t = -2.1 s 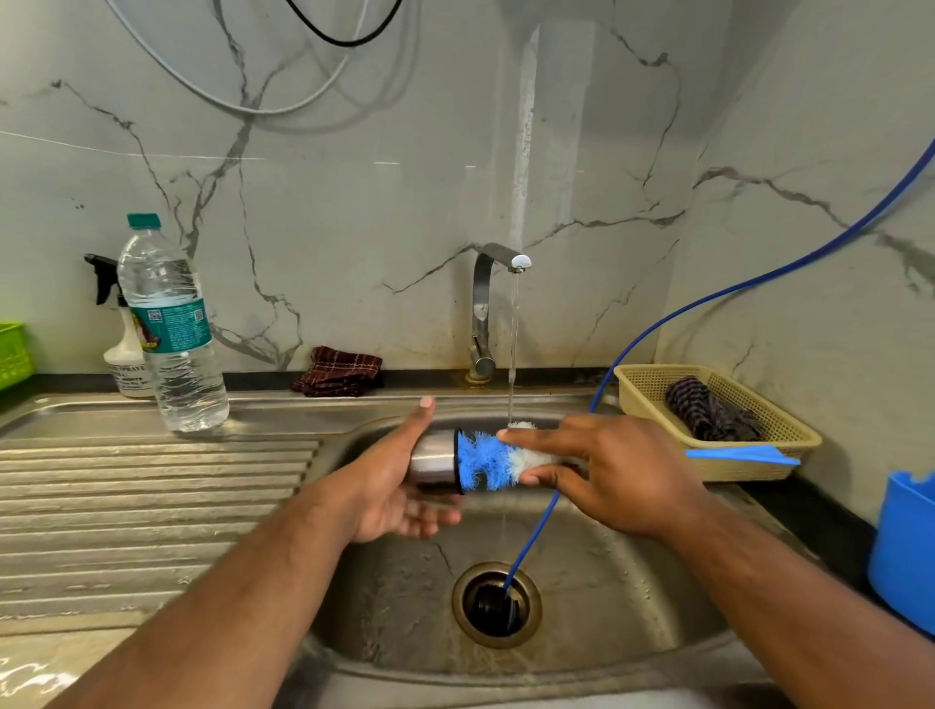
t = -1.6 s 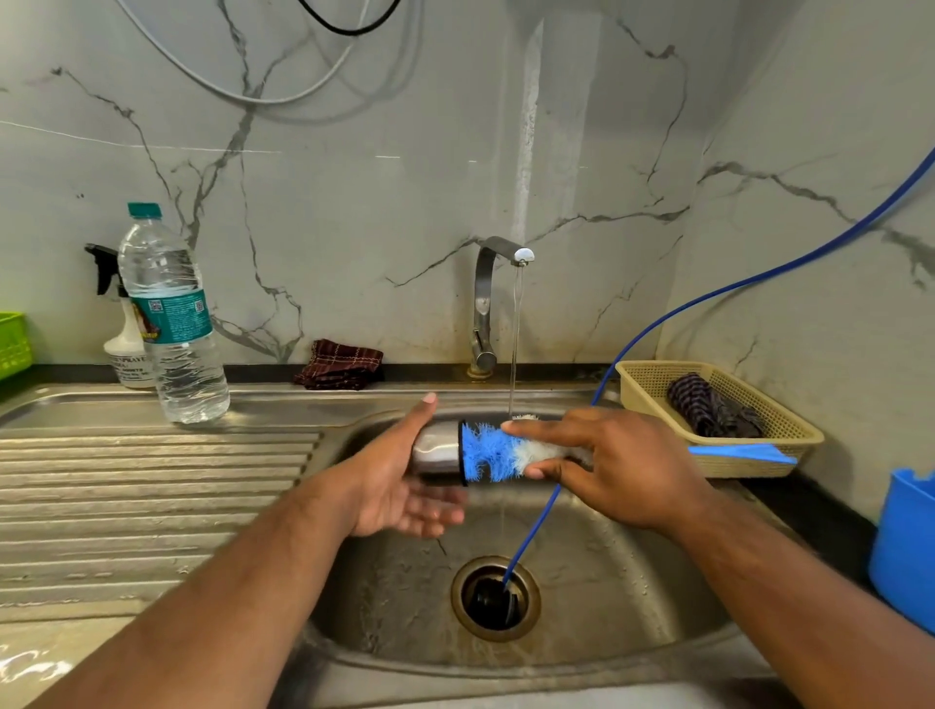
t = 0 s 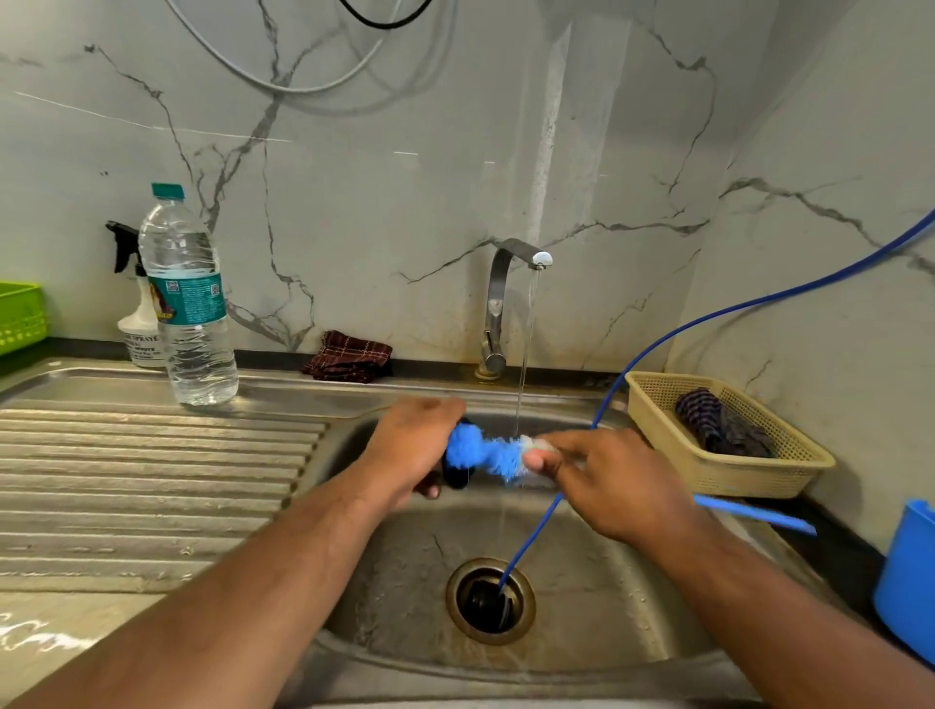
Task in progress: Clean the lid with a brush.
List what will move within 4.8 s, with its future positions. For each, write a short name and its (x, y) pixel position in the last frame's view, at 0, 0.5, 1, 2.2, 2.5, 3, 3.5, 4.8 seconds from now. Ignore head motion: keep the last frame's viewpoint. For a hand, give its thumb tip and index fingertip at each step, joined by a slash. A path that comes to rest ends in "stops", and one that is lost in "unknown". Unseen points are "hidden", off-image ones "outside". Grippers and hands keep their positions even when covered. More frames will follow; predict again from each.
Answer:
steel cup lid with black rim: (453, 459) (463, 432) (456, 441) (456, 454) (451, 455) (499, 465) (567, 479) (548, 469)
blue and white bottle brush: (570, 468) (592, 449) (590, 452) (585, 448) (578, 458) (656, 425) outside outside
left hand: (460, 404)/(466, 433) (439, 359)/(473, 381) (459, 372)/(472, 401) (483, 421)/(485, 430) (476, 406)/(472, 427) (523, 409)/(531, 435) (602, 468)/(603, 454) (577, 457)/(571, 445)
right hand: (525, 449)/(527, 461) (543, 438)/(536, 426) (535, 434)/(545, 431) (531, 453)/(533, 411) (514, 439)/(534, 441) (592, 449)/(594, 404) outside outside/(849, 377)

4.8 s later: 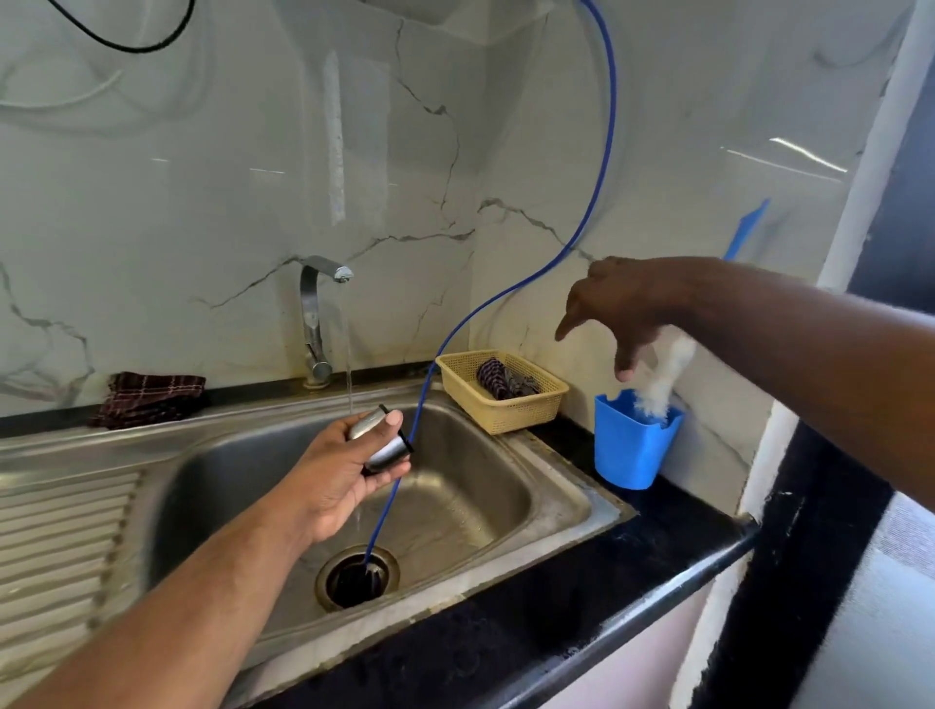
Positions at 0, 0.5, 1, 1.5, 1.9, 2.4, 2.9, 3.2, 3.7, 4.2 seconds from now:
steel cup lid with black rim: (380, 440) (348, 428) (346, 431) (353, 408) (353, 426) (339, 427) (355, 421) (355, 426) (358, 431) (356, 418)
left hand: (398, 422)/(396, 418) (326, 393)/(360, 414) (325, 439)/(308, 450) (366, 417)/(345, 386) (371, 441)/(347, 405) (358, 447)/(338, 415) (322, 419)/(341, 426) (327, 429)/(334, 435) (335, 453)/(355, 450) (356, 455)/(347, 431)
right hand: (616, 381)/(554, 330) (339, 466)/(323, 411) (327, 461)/(341, 413) (362, 392)/(335, 412) (349, 407)/(337, 424) (345, 422)/(337, 426) (340, 439)/(360, 401) (340, 449)/(352, 419) (348, 458)/(352, 403) (345, 439)/(357, 395)

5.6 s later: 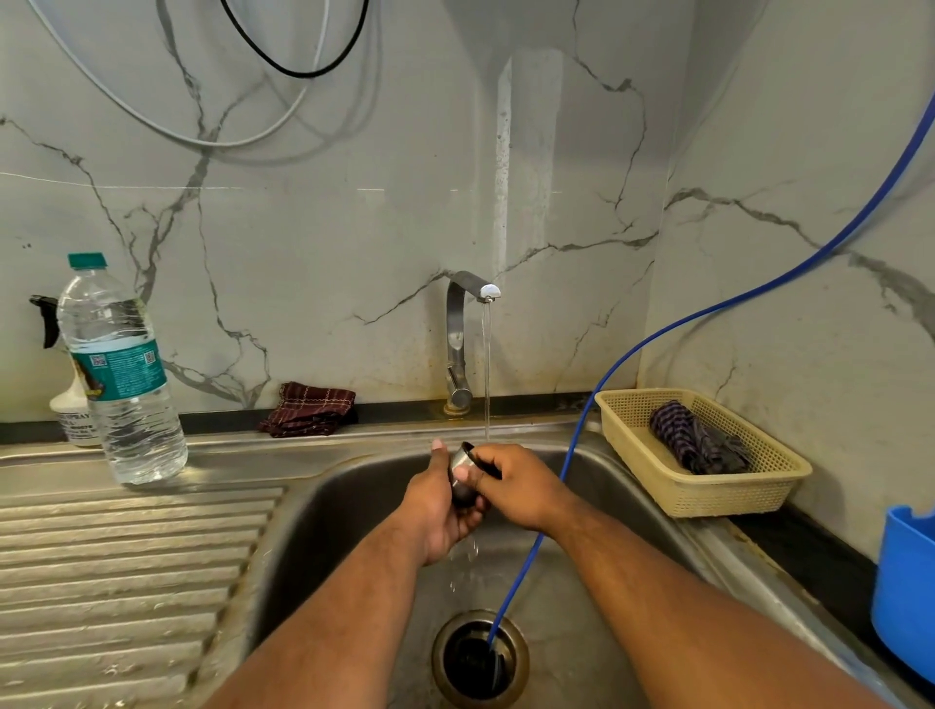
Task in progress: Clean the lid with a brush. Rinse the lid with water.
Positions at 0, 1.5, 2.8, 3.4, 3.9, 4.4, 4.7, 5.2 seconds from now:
steel cup lid with black rim: (467, 471) (472, 457) (496, 454) (478, 458) (442, 547) (198, 502) stops
left hand: (443, 444)/(482, 472) (438, 434)/(478, 462) (481, 503)/(492, 485) (503, 476)/(471, 442) (471, 551)/(448, 494) (242, 517)/(206, 465) (236, 506)/(194, 465) (297, 459)/(271, 406)
right hand: (458, 468)/(453, 477) (452, 453)/(465, 437) (497, 484)/(484, 422) (498, 435)/(483, 493) (516, 433)/(523, 464) (379, 468)/(398, 490) (392, 482)/(414, 505) (439, 469)/(454, 498)

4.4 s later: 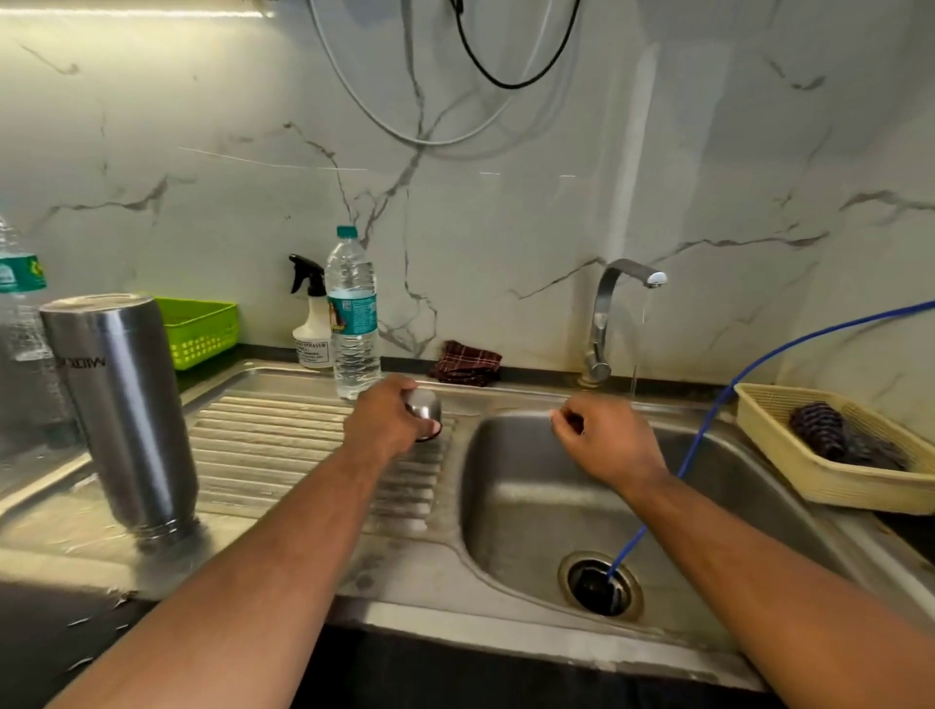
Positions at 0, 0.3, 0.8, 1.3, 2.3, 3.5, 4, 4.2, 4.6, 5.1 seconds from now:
black flask stopper lid: (596, 591) (596, 591) (596, 591) (596, 591) (595, 594) (601, 434) (617, 427) (626, 466) (658, 476) (646, 465)
left hand: (443, 430)/(416, 390) (433, 424)/(402, 390) (488, 394)/(470, 352) (587, 491)/(575, 449) (583, 490)/(576, 458) (610, 468)/(607, 407) (630, 446)/(624, 402) (637, 477)/(634, 444) (650, 459)/(686, 468) (687, 493)/(651, 450)
right hand: (553, 410)/(563, 431) (558, 424)/(572, 445) (593, 422)/(604, 447) (592, 517)/(595, 517) (593, 581)/(583, 571) (611, 417)/(601, 432) (639, 392)/(639, 436) (681, 495)/(687, 499) outside outside

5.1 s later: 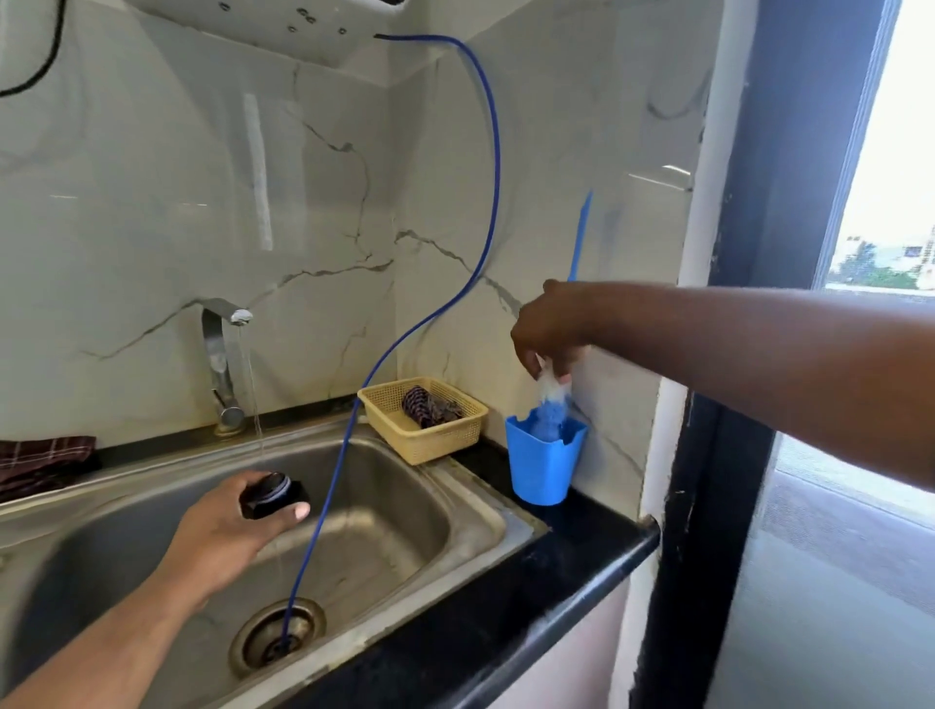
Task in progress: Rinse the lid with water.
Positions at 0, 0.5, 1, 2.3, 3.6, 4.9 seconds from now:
blue and white bottle brush: (560, 354) (555, 291) (557, 300) (287, 450) (275, 464) (275, 461)
black flask stopper lid: (272, 497) (269, 500) (266, 499) (153, 494) (150, 493) (152, 486)
left hand: (307, 507)/(275, 480) (304, 511)/(278, 482) (302, 512)/(276, 481) (140, 481)/(179, 479) (106, 473)/(170, 471) (127, 453)/(176, 455)
right hand: (567, 378)/(535, 369) (557, 311)/(527, 306) (556, 321)/(529, 314) (279, 465)/(244, 436) (263, 473)/(224, 443) (254, 466)/(234, 445)

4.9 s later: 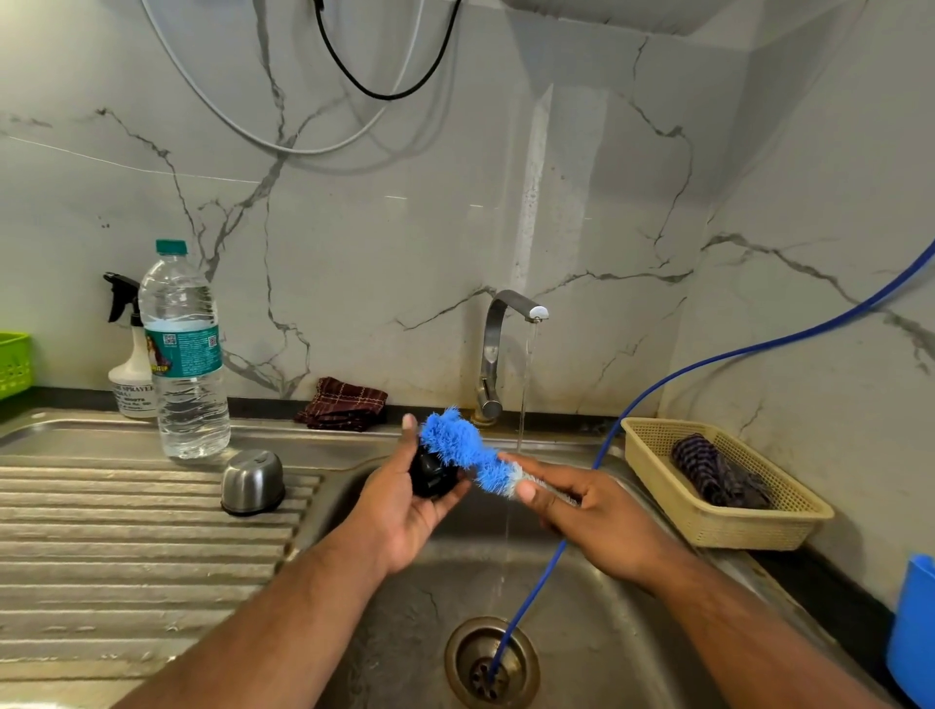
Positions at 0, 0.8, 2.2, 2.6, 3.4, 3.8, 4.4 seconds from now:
left hand: (418, 428)/(451, 442) (429, 446)/(462, 453) (416, 421)/(451, 448) (446, 455)/(460, 455) (414, 422)/(458, 461) (448, 457)/(456, 459) (454, 472)/(461, 467)

